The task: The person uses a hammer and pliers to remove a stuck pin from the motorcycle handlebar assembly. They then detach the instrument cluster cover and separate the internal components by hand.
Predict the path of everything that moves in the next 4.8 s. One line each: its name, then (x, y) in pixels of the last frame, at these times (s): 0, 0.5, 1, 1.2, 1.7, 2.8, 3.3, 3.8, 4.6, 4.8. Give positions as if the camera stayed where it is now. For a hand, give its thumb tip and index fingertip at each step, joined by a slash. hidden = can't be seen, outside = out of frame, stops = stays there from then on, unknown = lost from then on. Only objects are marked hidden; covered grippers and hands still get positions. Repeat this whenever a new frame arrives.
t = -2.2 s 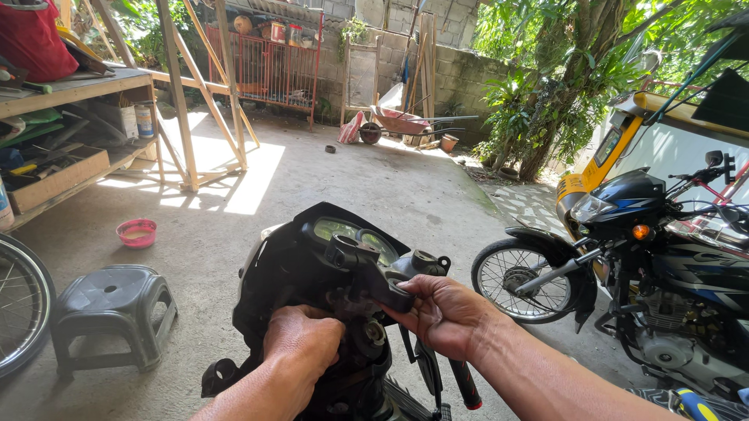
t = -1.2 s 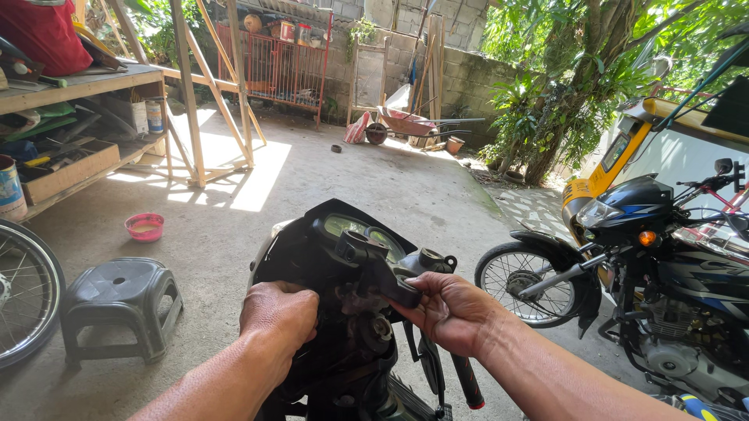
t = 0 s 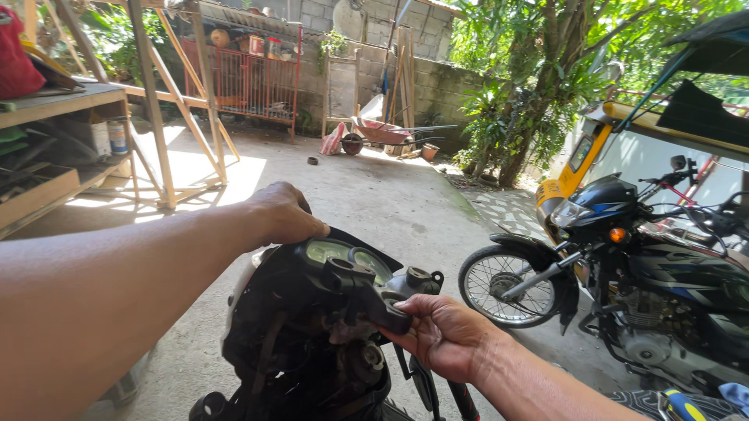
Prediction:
left hand: (326, 231)/(306, 226) (323, 230)/(321, 229) (319, 232)/(328, 230) (318, 231)/(326, 229) (316, 229)/(323, 228) (315, 232)/(320, 227) (315, 233)/(319, 231) (326, 207)/(310, 213) (221, 278)/(223, 271) (215, 290)/(217, 281)
right hand: (402, 306)/(389, 303) (403, 305)/(389, 306) (400, 303)/(388, 301) (399, 304)/(387, 302) (402, 304)/(389, 302) (396, 292)/(385, 292) (401, 304)/(388, 304) (400, 300)/(389, 301) (394, 311)/(387, 313) (395, 311)/(389, 315)

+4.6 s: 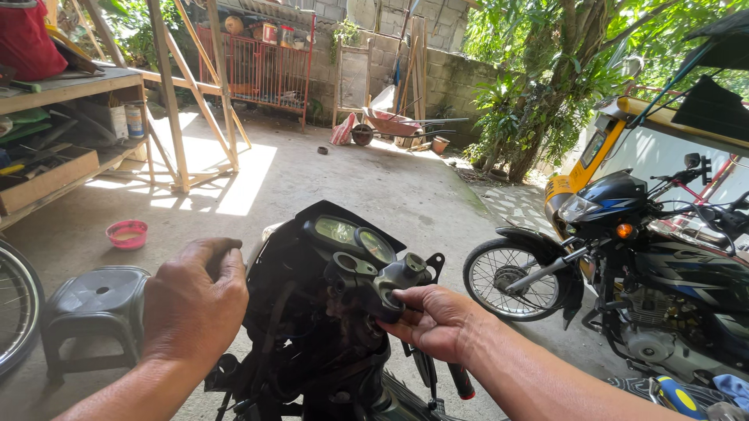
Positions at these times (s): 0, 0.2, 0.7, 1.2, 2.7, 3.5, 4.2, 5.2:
black metal top fork clamp: (363, 284) (365, 284) (361, 286) (369, 281) (376, 268) stops
left hand: (234, 252)/(235, 246) (228, 263)/(230, 255) (338, 316)/(320, 308) (351, 257)/(353, 280) (345, 230)/(347, 243) (350, 230)/(350, 246) (348, 232)/(347, 251) (353, 228)/(351, 247)
right hand: (398, 292)/(392, 295) (399, 293)/(394, 297) (397, 292)/(390, 300) (403, 289)/(394, 295) (356, 336)/(378, 323) (368, 315)/(375, 317) (367, 310)/(374, 320) (361, 322)/(372, 320)

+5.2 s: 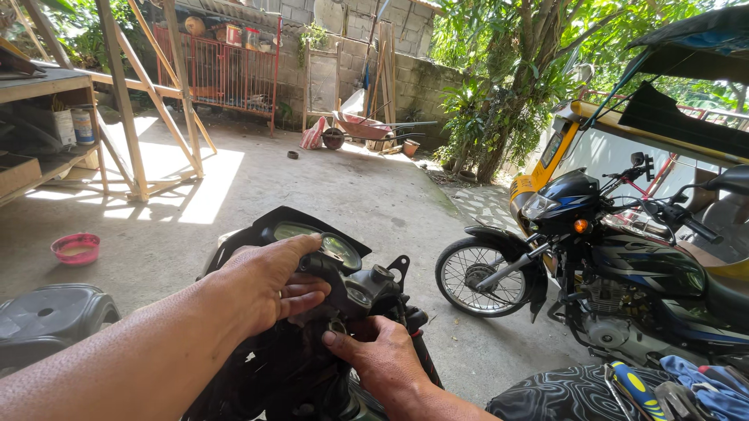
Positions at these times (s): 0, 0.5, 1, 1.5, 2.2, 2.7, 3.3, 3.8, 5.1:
steering stem ring nut: (337, 330) (338, 329) (351, 336) (373, 358) hidden hidden hidden hidden hidden
black ring-shaped dust cap: (331, 342) (331, 342) (331, 342) (331, 342) (332, 339) (334, 337) (339, 335) (357, 343) (383, 360)
right hand: (327, 335)/(339, 331) (327, 337)/(335, 331) (343, 342)/(354, 343) (371, 335)/(364, 341) (311, 358)/(333, 333) (318, 356)/(333, 344) (327, 355)/(349, 344) (344, 361)/(370, 355) (383, 374)/(392, 376)

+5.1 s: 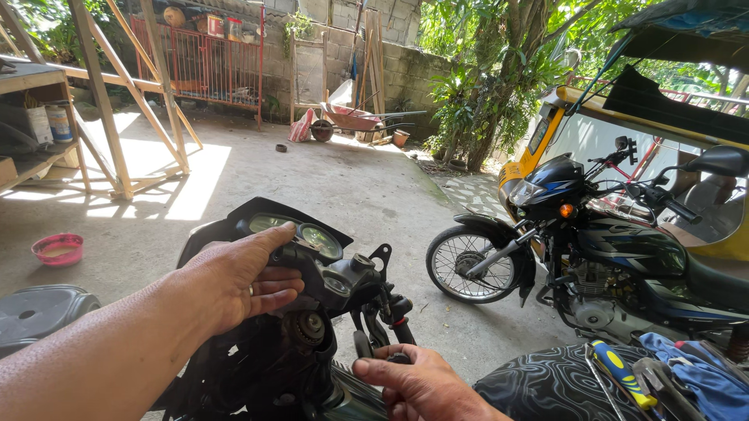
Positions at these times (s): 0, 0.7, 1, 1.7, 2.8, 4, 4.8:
steering stem ring nut: hidden (416, 372) (418, 375) (453, 420) hidden (582, 385) (602, 387)
black ring-shaped dust cap: (364, 347) (413, 335) (416, 338) (445, 378) hidden hidden (603, 395)
left hand: (292, 229)/(289, 251) (290, 227)/(288, 252) (259, 233)/(265, 274) (412, 355)/(405, 367) (557, 412)/outside (499, 414)/outside (437, 401)/(428, 418)
right hand: (364, 360)/(374, 362) (434, 327)/(402, 347) (439, 327)/(404, 349) (464, 368)/(436, 387) (584, 407)/(615, 400) (563, 393)/(578, 368) (475, 344)/(484, 333)

